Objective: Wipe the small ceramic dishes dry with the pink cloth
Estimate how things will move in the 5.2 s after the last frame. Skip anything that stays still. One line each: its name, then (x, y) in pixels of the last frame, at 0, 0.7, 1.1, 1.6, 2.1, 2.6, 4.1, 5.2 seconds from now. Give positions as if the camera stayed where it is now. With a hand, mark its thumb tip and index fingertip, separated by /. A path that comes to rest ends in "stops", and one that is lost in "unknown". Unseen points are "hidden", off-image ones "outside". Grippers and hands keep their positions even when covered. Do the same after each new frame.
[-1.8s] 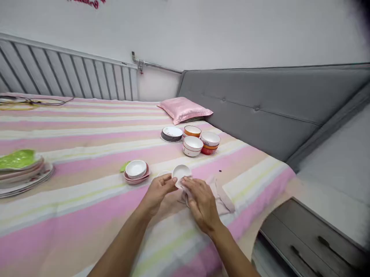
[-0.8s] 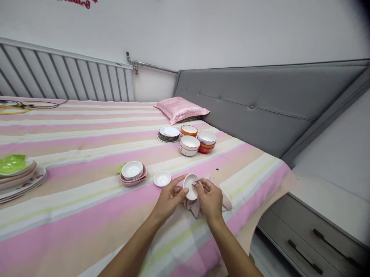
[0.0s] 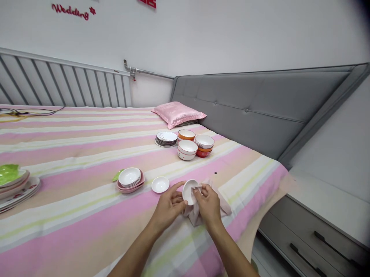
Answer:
small white ceramic dish: (191, 192) (184, 199) (186, 198) (189, 193) (181, 208) (188, 196) (163, 185) (162, 185)
pale pink cloth: (210, 202) (211, 201) (211, 202) (210, 202) (212, 201) (210, 202) (202, 201) (200, 203)
left hand: (189, 202)/(187, 182) (179, 197)/(184, 182) (181, 202)/(190, 186) (188, 200)/(184, 180) (176, 198)/(188, 189) (184, 198)/(183, 188) (156, 186)/(154, 186) (132, 179)/(135, 179)
right hand: (195, 189)/(195, 186) (190, 193)/(187, 191) (193, 192)/(189, 188) (195, 190)/(194, 188) (188, 197)/(182, 193) (195, 190)/(195, 188) (211, 181)/(209, 180) (208, 183)/(207, 182)

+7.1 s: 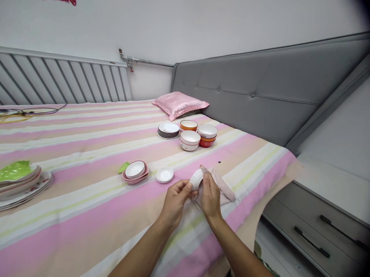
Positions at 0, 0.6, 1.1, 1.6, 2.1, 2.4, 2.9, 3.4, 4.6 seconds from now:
small white ceramic bowl: (197, 180) (186, 180) (195, 184) (188, 173) (191, 188) (192, 189) (189, 183) (184, 175) (186, 173)
left hand: (192, 183)/(197, 181) (187, 180)/(189, 177) (191, 183)/(194, 185) (178, 176)/(178, 175) (195, 192)/(197, 185) (196, 195)/(198, 186) (194, 188)/(195, 179) (183, 177)/(184, 170) (184, 177)/(191, 182)
right hand: (207, 174)/(202, 165) (183, 190)/(181, 170) (204, 175)/(195, 166) (202, 176)/(193, 171) (200, 172)/(195, 182) (201, 173)/(201, 168) (200, 173)/(193, 176) (194, 175)/(191, 178) (191, 179)/(190, 184)

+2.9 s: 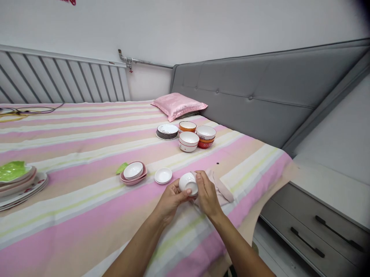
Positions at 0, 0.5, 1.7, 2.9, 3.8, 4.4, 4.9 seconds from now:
small white ceramic bowl: (188, 185) (183, 176) (185, 175) (174, 181) (179, 180) stops
left hand: (193, 190)/(194, 181) (182, 179)/(183, 172) (183, 179)/(189, 183) (168, 170)/(176, 171) (173, 172)/(179, 171) (171, 172)/(178, 173) (170, 172)/(175, 171)
right hand: (199, 175)/(192, 177) (193, 176)/(190, 179) (190, 181)/(189, 185) (186, 188)/(175, 178) (182, 194)/(176, 174) (181, 197)/(173, 176) (184, 193)/(175, 177)

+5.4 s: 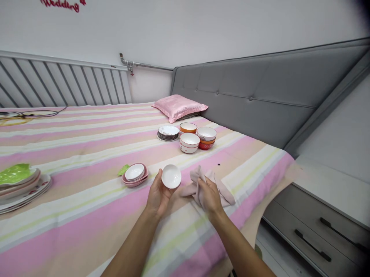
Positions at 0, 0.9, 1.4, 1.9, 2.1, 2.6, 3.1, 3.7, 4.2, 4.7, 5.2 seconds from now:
small white ceramic bowl: (171, 177) (184, 186) (191, 183) (190, 187) (188, 190) (183, 198) (192, 186) (180, 200) (193, 186) (181, 198) (190, 189)
left hand: (163, 171)/(168, 169) (176, 177)/(185, 177) (192, 188)/(192, 178) (189, 185)/(192, 177) (186, 185)/(192, 181) (185, 186)/(190, 185) (189, 187)/(190, 175) (183, 186)/(191, 184) (190, 191)/(189, 175) (180, 187)/(189, 181) (190, 191)/(191, 176)

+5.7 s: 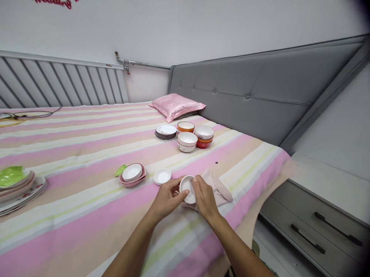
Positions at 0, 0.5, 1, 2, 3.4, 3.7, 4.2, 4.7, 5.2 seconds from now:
small white ceramic bowl: (188, 189) (180, 198) (190, 186) (182, 194) (190, 187) (186, 191) (189, 187) (190, 186) (186, 191)
left hand: (190, 190)/(192, 176) (177, 190)/(189, 180) (186, 187)/(185, 174) (182, 182)/(186, 177) (189, 192)/(187, 176) (185, 190)/(188, 179) (188, 192)/(186, 173) (188, 193)/(187, 175) (183, 190)/(191, 181)
right hand: (196, 179)/(194, 188) (185, 187)/(183, 189) (195, 178)/(194, 185) (189, 183)/(188, 189) (195, 179)/(194, 187) (192, 182)/(190, 187) (194, 180)/(193, 187) (197, 182)/(195, 186) (193, 183)/(190, 186)

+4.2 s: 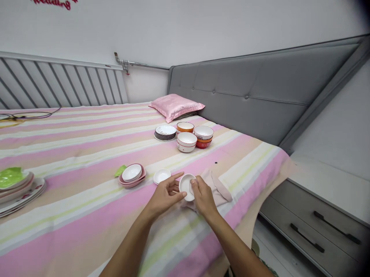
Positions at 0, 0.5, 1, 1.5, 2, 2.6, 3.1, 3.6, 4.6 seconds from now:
left hand: (187, 192)/(185, 173) (188, 193)/(186, 175) (183, 190)/(191, 181) (184, 189)/(186, 174) (184, 186)/(187, 178) (186, 188)/(186, 176) (184, 188)/(189, 184) (185, 187)/(184, 175) (186, 189)/(185, 175)

